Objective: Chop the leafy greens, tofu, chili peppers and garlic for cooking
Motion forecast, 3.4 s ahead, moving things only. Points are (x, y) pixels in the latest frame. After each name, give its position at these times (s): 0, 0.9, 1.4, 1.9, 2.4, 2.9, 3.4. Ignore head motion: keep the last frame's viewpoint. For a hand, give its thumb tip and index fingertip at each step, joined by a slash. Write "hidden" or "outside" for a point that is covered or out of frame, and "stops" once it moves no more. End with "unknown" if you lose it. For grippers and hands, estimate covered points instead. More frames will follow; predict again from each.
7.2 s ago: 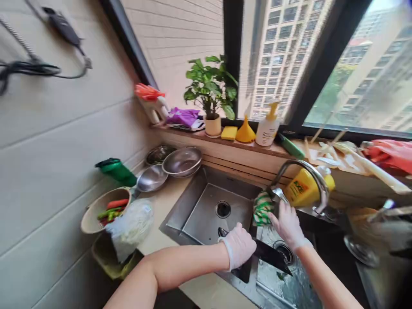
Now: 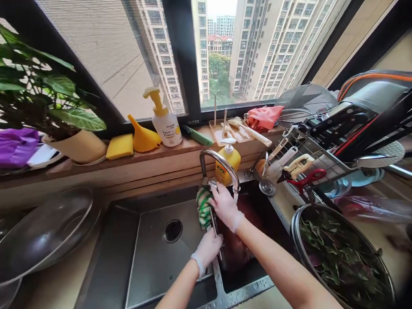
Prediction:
dark red cutting board: (237, 236) (239, 220) (237, 232) (234, 232) (238, 231) (244, 249) (274, 280)
chrome faucet lever: (213, 185) hidden hidden (213, 185) (213, 185) (217, 188) (233, 200)
left hand: (224, 235)/(227, 232) (222, 214)/(219, 210) (225, 231)/(222, 226) (223, 233)/(222, 230) (221, 236)/(223, 228) (223, 256)/(218, 258) (272, 265)/(268, 263)

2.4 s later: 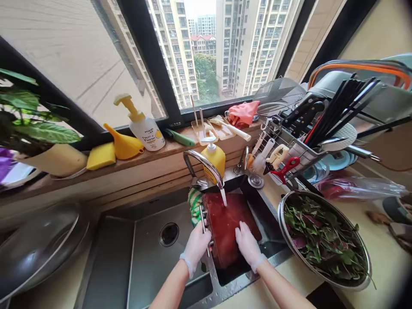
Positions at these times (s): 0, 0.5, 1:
dark red cutting board: (230, 225) (234, 241) (254, 263)
chrome faucet lever: (202, 184) (203, 186) (212, 195)
left hand: (212, 232)/(213, 224) (214, 249)/(211, 253) (250, 250)/(249, 249)
right hand: (234, 227)/(233, 218) (203, 203)/(210, 187) (269, 251)/(263, 242)

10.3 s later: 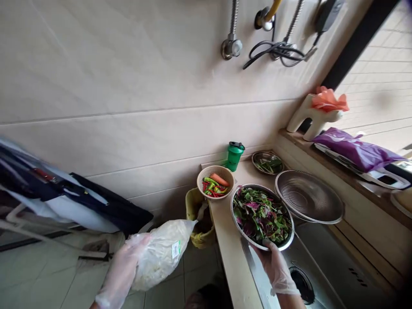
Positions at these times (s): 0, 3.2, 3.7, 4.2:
plastic bag of white food: (160, 252) hidden hidden (280, 269)

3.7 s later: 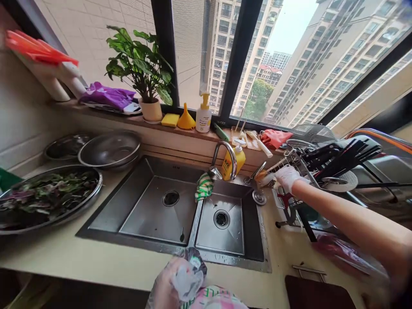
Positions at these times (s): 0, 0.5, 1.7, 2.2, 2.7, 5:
cream-handled kitchen scissors: (278, 206) (259, 234) (275, 274) (320, 289) (311, 286) hidden
small clear plastic food packet: hidden (188, 283) (189, 267) (187, 263) stops
scrap of translucent wrapper: hidden hidden hidden (266, 285) (266, 272) outside
right hand: (271, 165)/(275, 173) (255, 241)/(260, 248) (273, 288)/(266, 270) (307, 290)/(299, 304) (294, 263)/(277, 277) (199, 279)/(202, 270)

